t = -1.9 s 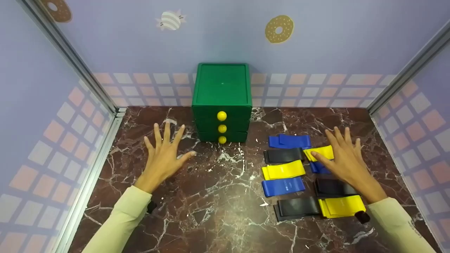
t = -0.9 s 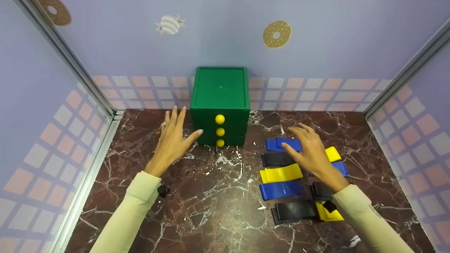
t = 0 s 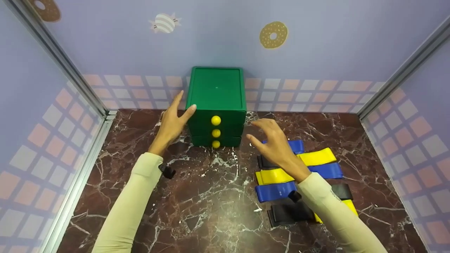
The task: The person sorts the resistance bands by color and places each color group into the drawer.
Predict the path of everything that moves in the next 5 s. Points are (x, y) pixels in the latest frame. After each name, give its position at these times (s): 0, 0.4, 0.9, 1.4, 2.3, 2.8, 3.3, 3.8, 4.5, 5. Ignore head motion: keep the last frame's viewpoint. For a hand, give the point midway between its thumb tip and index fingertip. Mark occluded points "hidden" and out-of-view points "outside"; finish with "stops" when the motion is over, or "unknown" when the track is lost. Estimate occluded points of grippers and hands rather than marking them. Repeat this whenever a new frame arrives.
green drawer with yellow knob: (217, 119) (217, 119) (217, 119) (217, 119) (218, 120) (218, 125) (219, 132) stops
right hand: (247, 127) (237, 126) (227, 127) (219, 125) (214, 121) (214, 132) (216, 145) (216, 152) (215, 154) (231, 166)

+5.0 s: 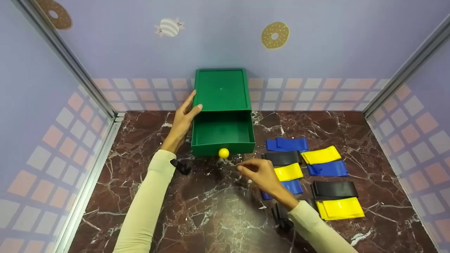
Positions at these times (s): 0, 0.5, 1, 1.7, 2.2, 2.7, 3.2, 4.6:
yellow resistance band: (287, 172) (287, 172) (287, 172) (287, 172) (287, 172) (287, 172) (275, 173) (283, 148)
right hand: (236, 164) (259, 162) (276, 161) (294, 162) (296, 164) (295, 166) (295, 167) (300, 134)

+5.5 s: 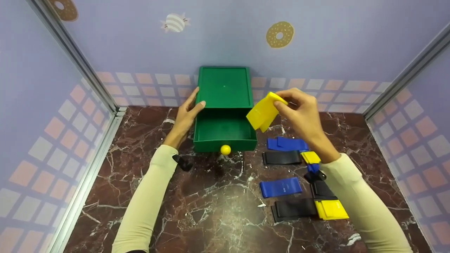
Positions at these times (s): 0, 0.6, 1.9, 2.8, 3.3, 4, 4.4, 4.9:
yellow resistance band: (264, 112) (236, 107) (221, 123) (228, 124) stops
right hand: (272, 97) (241, 93) (226, 106) (243, 108) (263, 114) (285, 129) (295, 136) (309, 144)

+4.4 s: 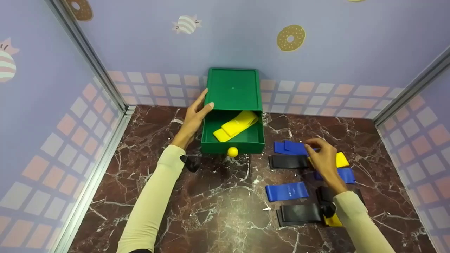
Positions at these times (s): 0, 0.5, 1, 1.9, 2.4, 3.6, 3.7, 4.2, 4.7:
yellow resistance band: (340, 160) (340, 160) (340, 160) (340, 160) (326, 161) (320, 154) (317, 154) (320, 156) (315, 137)
right hand: (303, 140) (317, 149) (331, 151) (341, 159) (340, 158) (339, 142) (339, 142) (333, 136) (319, 124)

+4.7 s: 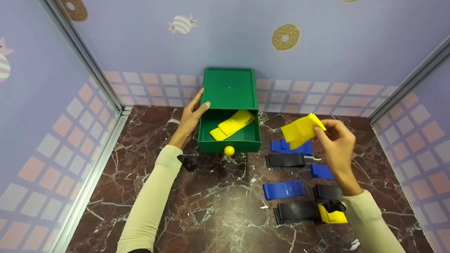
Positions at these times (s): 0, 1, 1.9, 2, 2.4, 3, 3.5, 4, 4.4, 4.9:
yellow resistance band: (301, 131) (261, 105) (218, 120) (216, 120) (215, 126) (229, 126) (237, 128) stops
right hand: (314, 122) (271, 96) (225, 108) (222, 109) (222, 116) (233, 118) (243, 119) (250, 122) (258, 124) (285, 126)

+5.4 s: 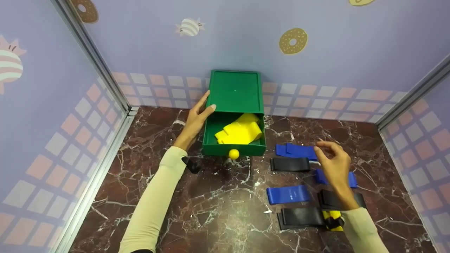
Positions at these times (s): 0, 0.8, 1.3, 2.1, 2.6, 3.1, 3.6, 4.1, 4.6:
yellow resistance band: (334, 220) (334, 220) (334, 220) (334, 220) (334, 220) (334, 220) (334, 220) (359, 216) (354, 220)
right hand: (314, 143) (331, 166) (339, 176) (357, 193) (355, 202) (363, 207) (363, 213) (360, 211) unknown

